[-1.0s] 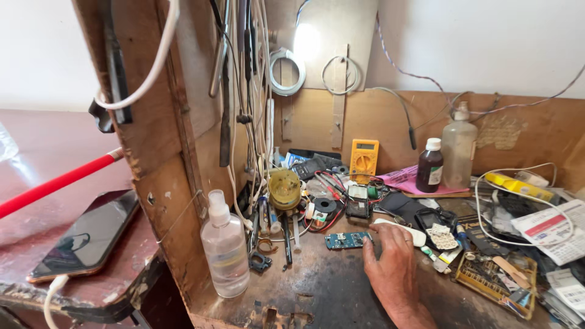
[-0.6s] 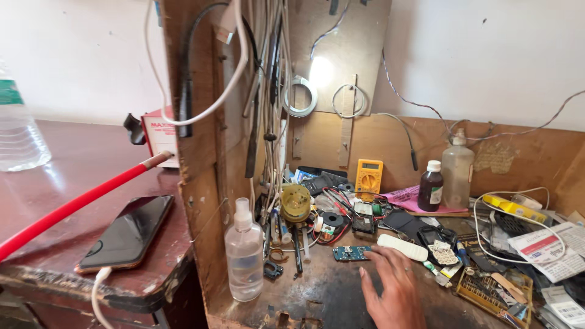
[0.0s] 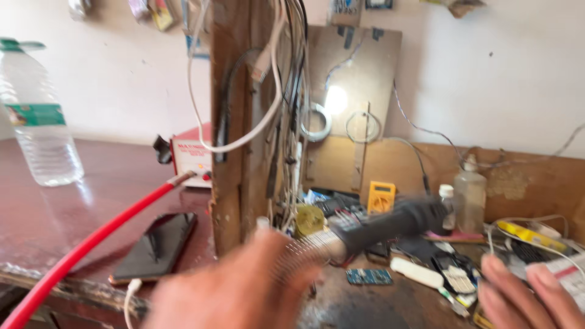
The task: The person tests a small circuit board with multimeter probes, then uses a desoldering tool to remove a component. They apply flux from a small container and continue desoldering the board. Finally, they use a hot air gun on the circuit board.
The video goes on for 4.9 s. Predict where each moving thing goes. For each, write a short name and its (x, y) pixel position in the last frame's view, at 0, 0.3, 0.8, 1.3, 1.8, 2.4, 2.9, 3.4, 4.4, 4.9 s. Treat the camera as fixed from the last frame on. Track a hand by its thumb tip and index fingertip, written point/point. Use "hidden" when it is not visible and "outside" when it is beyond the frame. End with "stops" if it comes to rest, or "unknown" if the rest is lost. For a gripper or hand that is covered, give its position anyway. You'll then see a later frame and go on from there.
black hot air gun with red hose: (375, 230) (415, 288) (425, 286) (389, 265) (343, 246) (339, 264) (336, 302) outside (337, 323) (350, 279)
small blue circuit board: (369, 276) (369, 276) (369, 276) (369, 276) (369, 276) (385, 266) stops
left hand: (296, 289)/(269, 274) (379, 293)/(343, 290) outside/(411, 313) (412, 267)/(405, 246) (339, 233)/(343, 234) (336, 245)/(334, 249) (329, 284)/(329, 289) outside (344, 310)/(341, 311) (347, 265)/(344, 265)
right hand: (482, 294)/(479, 265) (441, 292)/(441, 258) (419, 300)/(435, 270) (415, 278)/(413, 254) (411, 288)/(411, 267) (391, 277)/(399, 261) (412, 267)/(419, 259) (409, 270)/(415, 264) (457, 279)/(463, 275) outside/(522, 307)

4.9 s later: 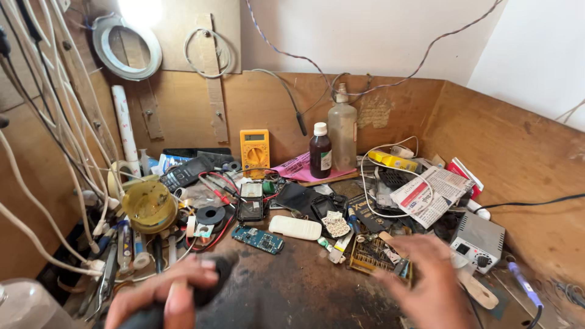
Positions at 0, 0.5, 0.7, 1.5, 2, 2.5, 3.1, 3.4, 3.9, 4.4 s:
black hot air gun with red hose: (187, 294) (181, 270) (180, 275) stops
left hand: (180, 277)/(177, 275) (196, 241)/(188, 243) (201, 247)/(193, 247) (200, 248)/(190, 250) (205, 248)/(199, 250) (209, 249)/(203, 250) (210, 251)/(203, 251) (206, 249)/(199, 250) stops
right hand: (376, 275)/(389, 242) (368, 269)/(376, 239) (358, 257)/(352, 247) (347, 243)/(352, 242) (348, 250)/(362, 243) (346, 251)/(369, 247) (393, 258)/(401, 265) (369, 220)/(375, 220) (343, 271)/(346, 251) (365, 253)/(371, 246)

